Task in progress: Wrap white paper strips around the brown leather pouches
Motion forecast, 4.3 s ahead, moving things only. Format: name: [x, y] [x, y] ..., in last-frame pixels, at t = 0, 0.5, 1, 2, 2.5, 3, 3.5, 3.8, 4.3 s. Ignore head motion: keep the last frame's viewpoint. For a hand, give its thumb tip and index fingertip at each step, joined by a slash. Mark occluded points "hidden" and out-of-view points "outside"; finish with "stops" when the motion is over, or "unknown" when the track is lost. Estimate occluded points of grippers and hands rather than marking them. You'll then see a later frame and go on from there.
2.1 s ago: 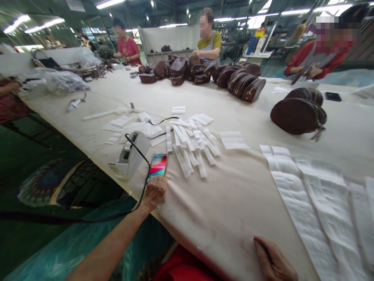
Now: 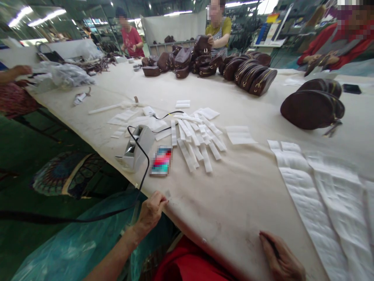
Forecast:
small piece of clear tape: [167, 197] [164, 212] hidden hidden hidden hidden hidden [224, 209] [259, 223]
left hand: [166, 201]/[165, 206] [161, 209]/[164, 213] [153, 216]/[153, 216] unknown
right hand: [263, 242]/[260, 234] [263, 243]/[260, 234] [264, 241]/[260, 234] [263, 240]/[259, 233] [266, 240]/[259, 234] [268, 241]/[260, 235] [270, 238]/[262, 235] [270, 237]/[263, 233] [274, 231]/[269, 231]

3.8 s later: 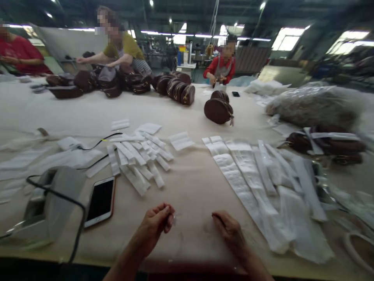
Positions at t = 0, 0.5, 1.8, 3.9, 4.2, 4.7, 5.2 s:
brown leather pouch: hidden hidden hidden [214, 178] [215, 195] [217, 197] [208, 197]
small piece of clear tape: [175, 218] [206, 212] hidden hidden hidden hidden hidden
left hand: [173, 206]/[172, 213] [206, 205]/[203, 211] [223, 181]/[219, 177] unknown
right hand: [216, 217]/[212, 217] [209, 213]/[209, 215] outside [243, 183]/[238, 181] [235, 208]/[229, 195] [227, 198]/[225, 191] [226, 196]/[216, 188]

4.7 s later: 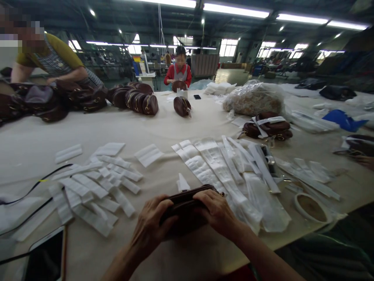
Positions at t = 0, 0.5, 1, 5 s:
brown leather pouch: [186, 210] [176, 213] [177, 208] hidden
left hand: [174, 215]/[172, 207] [193, 252]/[190, 224] [167, 208]/[168, 203] unknown
right hand: [198, 206]/[193, 199] [194, 205]/[183, 201] [192, 214]/[186, 205] unknown

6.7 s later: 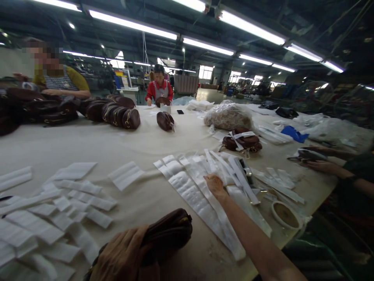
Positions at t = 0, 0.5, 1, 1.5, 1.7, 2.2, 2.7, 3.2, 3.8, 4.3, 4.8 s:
brown leather pouch: [149, 243] [144, 251] [145, 251] [147, 250] [145, 251] [136, 257] [142, 251] [149, 270] outside [155, 248] [158, 249]
long white paper strip: [187, 181] [177, 186] [100, 279] [116, 276] [125, 272] [142, 239] [145, 235] [139, 259] [115, 271] [143, 233] [155, 215]

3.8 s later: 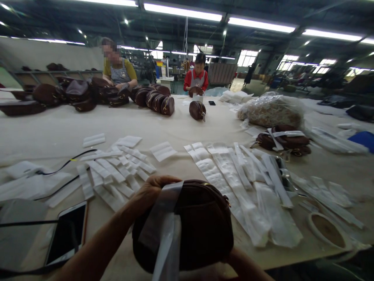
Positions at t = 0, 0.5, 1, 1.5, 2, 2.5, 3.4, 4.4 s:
brown leather pouch: [184, 226] [185, 209] [186, 212] [186, 212] [186, 210] [186, 208] [185, 207] [183, 199]
long white paper strip: [165, 205] [177, 195] [185, 186] [184, 194] [185, 197] [183, 202] [189, 200] [187, 191]
left hand: [180, 194]/[183, 182] [187, 189]/[186, 189] [189, 185]/[186, 189] [186, 186]/[183, 185] [174, 194]/[179, 183] [182, 202]/[184, 196] [169, 189]/[173, 187] [144, 170]/[142, 171]

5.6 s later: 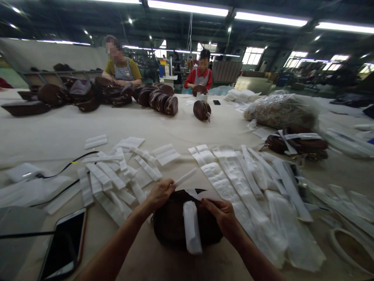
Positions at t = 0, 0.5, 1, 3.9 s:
long white paper strip: [198, 195] [209, 163] [203, 171] [203, 171]
short folded white paper strip: [185, 177] [185, 174] [191, 181] [196, 199]
left hand: [174, 187]/[174, 191] [179, 183]/[175, 189] [183, 186]/[177, 194] [195, 215]/[193, 199]
right hand: [202, 201]/[199, 203] [206, 166]/[205, 171] [199, 197]/[197, 196] unknown

